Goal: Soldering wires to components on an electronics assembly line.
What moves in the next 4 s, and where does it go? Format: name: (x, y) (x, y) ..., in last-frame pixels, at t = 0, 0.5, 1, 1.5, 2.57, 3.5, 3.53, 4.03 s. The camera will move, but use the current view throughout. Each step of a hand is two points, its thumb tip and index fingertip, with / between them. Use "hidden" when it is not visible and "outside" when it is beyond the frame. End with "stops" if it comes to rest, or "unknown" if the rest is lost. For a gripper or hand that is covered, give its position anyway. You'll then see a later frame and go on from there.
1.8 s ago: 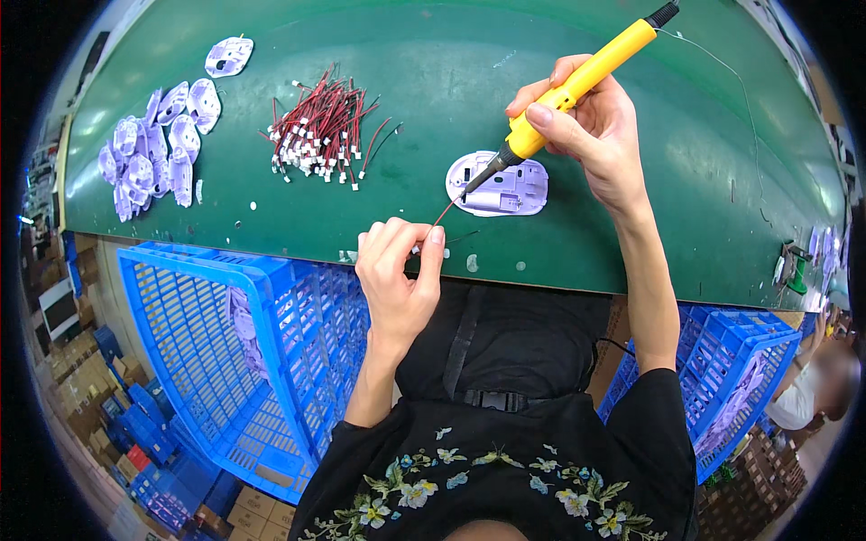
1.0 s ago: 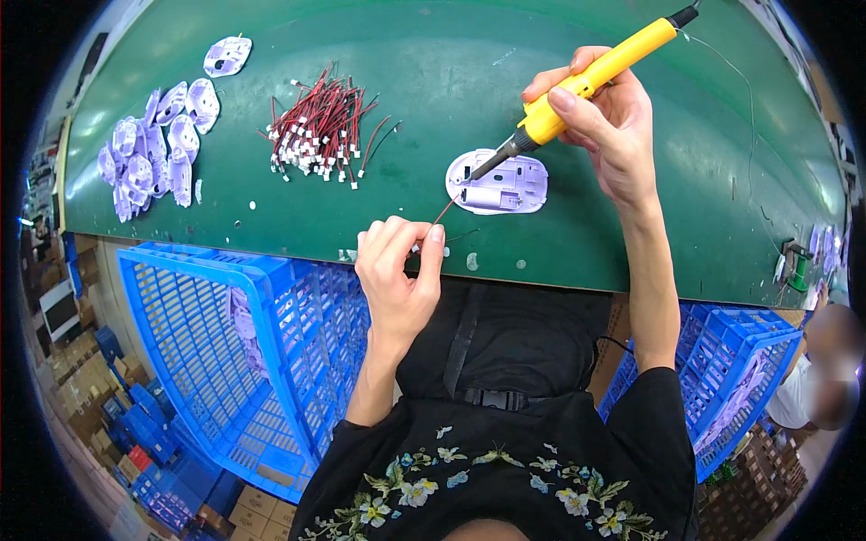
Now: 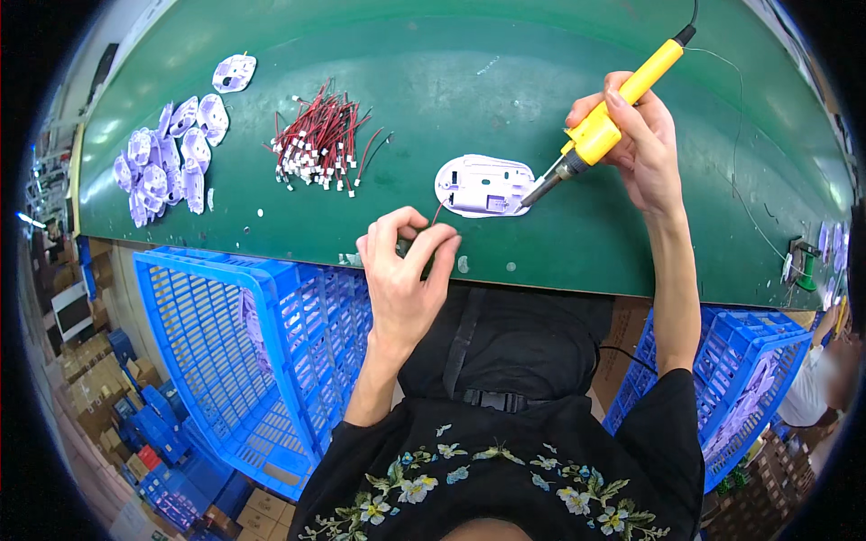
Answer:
yellow soldering iron: (612, 116) (605, 119) (607, 118) (607, 118) (617, 113) (607, 135) (609, 136) (617, 133)
lavender plastic mouse base: (193, 187) (193, 187) (193, 187) (193, 187) (193, 187) (193, 187) (193, 187) (214, 175)
red and black connector wire: (436, 219) (448, 239) (449, 237) (451, 236) (453, 233) hidden hidden hidden
left hand: (448, 245)/(446, 232) (477, 239)/(474, 231) (481, 237)/(478, 233) (480, 234)/(476, 228) (486, 236)/(476, 228) (181, 306)/(163, 299) (184, 279)/(162, 271) (228, 190)/(206, 164)
right hand: (607, 89)/(598, 83) (578, 135)/(591, 97) (579, 132)/(592, 97) (581, 133)/(592, 97) (593, 121)/(605, 91) (591, 145)/(600, 111) stops

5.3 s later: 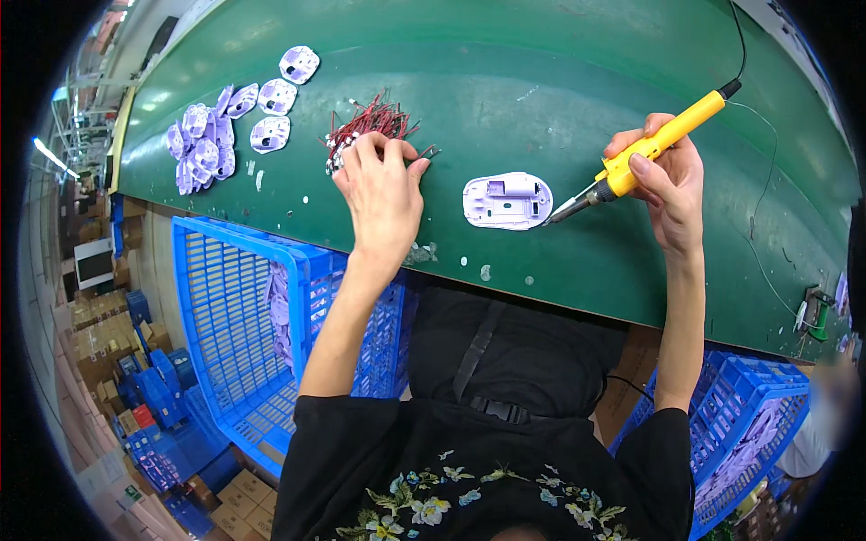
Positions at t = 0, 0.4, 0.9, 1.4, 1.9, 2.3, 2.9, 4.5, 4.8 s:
yellow soldering iron: (652, 149) (649, 148) (593, 89) (615, 100) (650, 100) (630, 131) (615, 139) (628, 141) (630, 139)
lavender plastic mouse base: (507, 202) (507, 202) (507, 202) (506, 201) (540, 244) stops
red and black connector wire: (421, 154) (447, 211) (467, 208) (476, 210) (544, 299) (483, 243) (485, 244) hidden (482, 248)
left hand: (419, 164)/(409, 156) (442, 211)/(439, 202) (469, 208)/(465, 206) (479, 209)/(473, 202) (531, 298)/(533, 292) (498, 237)/(489, 232) (499, 239)/(492, 233) unknown
right hand: (632, 155)/(643, 125) (625, 154)/(638, 124) (575, 88)/(588, 64) (600, 98)/(613, 77) (648, 87)/(652, 71) (616, 127)/(622, 107) (594, 140)/(605, 120) (605, 145)/(622, 114) (608, 144)/(624, 113)

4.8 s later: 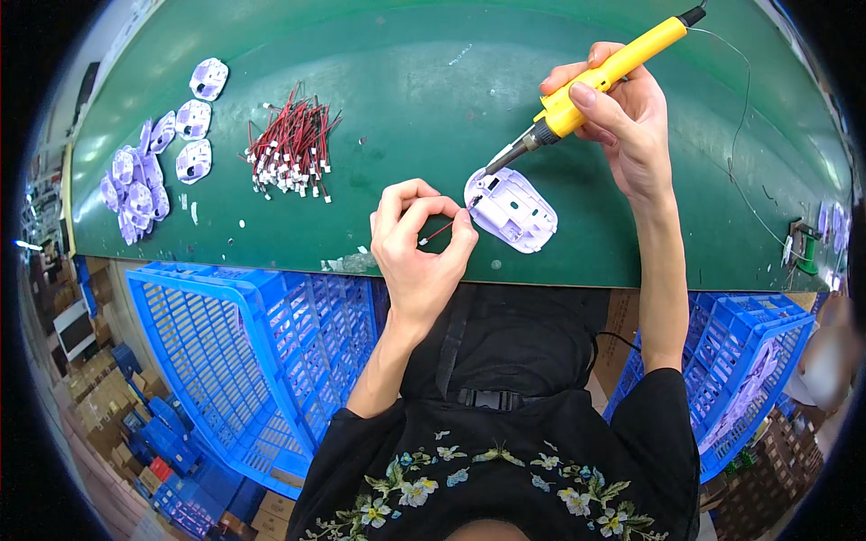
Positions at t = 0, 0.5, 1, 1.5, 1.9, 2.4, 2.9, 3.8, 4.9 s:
yellow soldering iron: (597, 81) (603, 81) (619, 96) (622, 124) (611, 134) (607, 132) (606, 134) (604, 135) (631, 145)
lavender plastic mouse base: (510, 210) (510, 210) (510, 210) (510, 210) (510, 210) (510, 210) (510, 210) (510, 210) (358, 323)
red and black connector wire: (442, 229) (462, 212) (454, 226) (469, 245) (469, 245) (470, 246) (472, 247) (470, 248) (358, 317)
left hand: (457, 216)/(447, 212) (450, 223)/(454, 213) (456, 228)/(453, 219) (487, 267)/(486, 259) (491, 269)/(486, 261) unknown
right hand: (573, 89)/(585, 54) (578, 85)/(589, 52) (597, 100)/(605, 68) (609, 118)/(600, 103) (602, 136)/(595, 111) (581, 157)/(588, 114) (582, 156)/(589, 113) (583, 159)/(588, 113) (623, 157)/(624, 117)

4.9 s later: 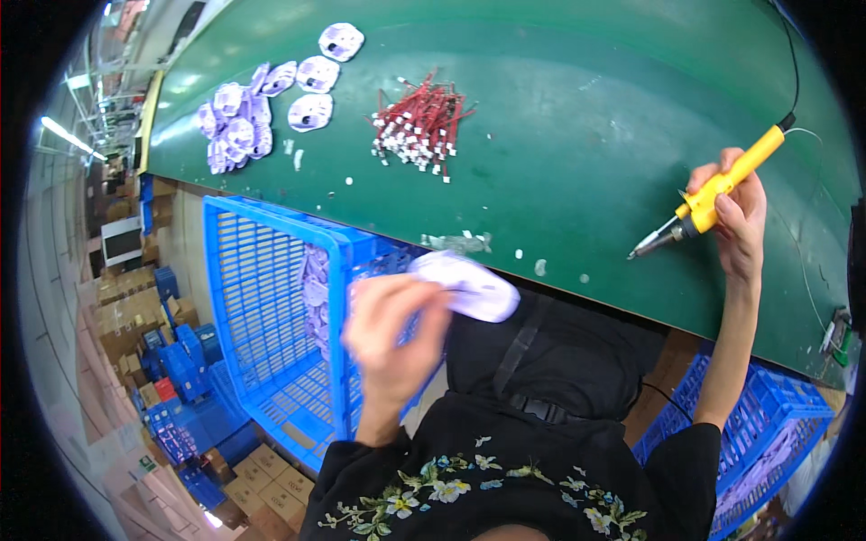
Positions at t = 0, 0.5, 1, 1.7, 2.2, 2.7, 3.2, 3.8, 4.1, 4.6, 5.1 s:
yellow soldering iron: (721, 188) (720, 185) (730, 178) (732, 180) (725, 178) (701, 135) (689, 150) (685, 152) (678, 154) stops
lavender plastic mouse base: (310, 112) (310, 112) (384, 106) (563, 201) stops
red and black connector wire: hidden hidden hidden (416, 154) (532, 222) (547, 229) (540, 233) (544, 247) (541, 249) (536, 252) (532, 252)
left hand: (431, 294)/(427, 289) (264, 174)/(254, 151) (367, 141)/(363, 120) (432, 168)/(418, 171) (518, 230)/(520, 222) (541, 235)/(537, 231) (548, 235)/(541, 225) (553, 251)/(544, 242) (552, 252)/(544, 243) stops
right hand: (714, 196)/(718, 162) (709, 196)/(715, 163) (722, 180)/(725, 155) (725, 191)/(729, 158) (721, 185)/(724, 154) (705, 112)/(697, 101) (683, 149)/(684, 123) (680, 138)/(680, 125) (670, 151)/(677, 127) (659, 153)/(670, 128) (657, 157)/(669, 127)

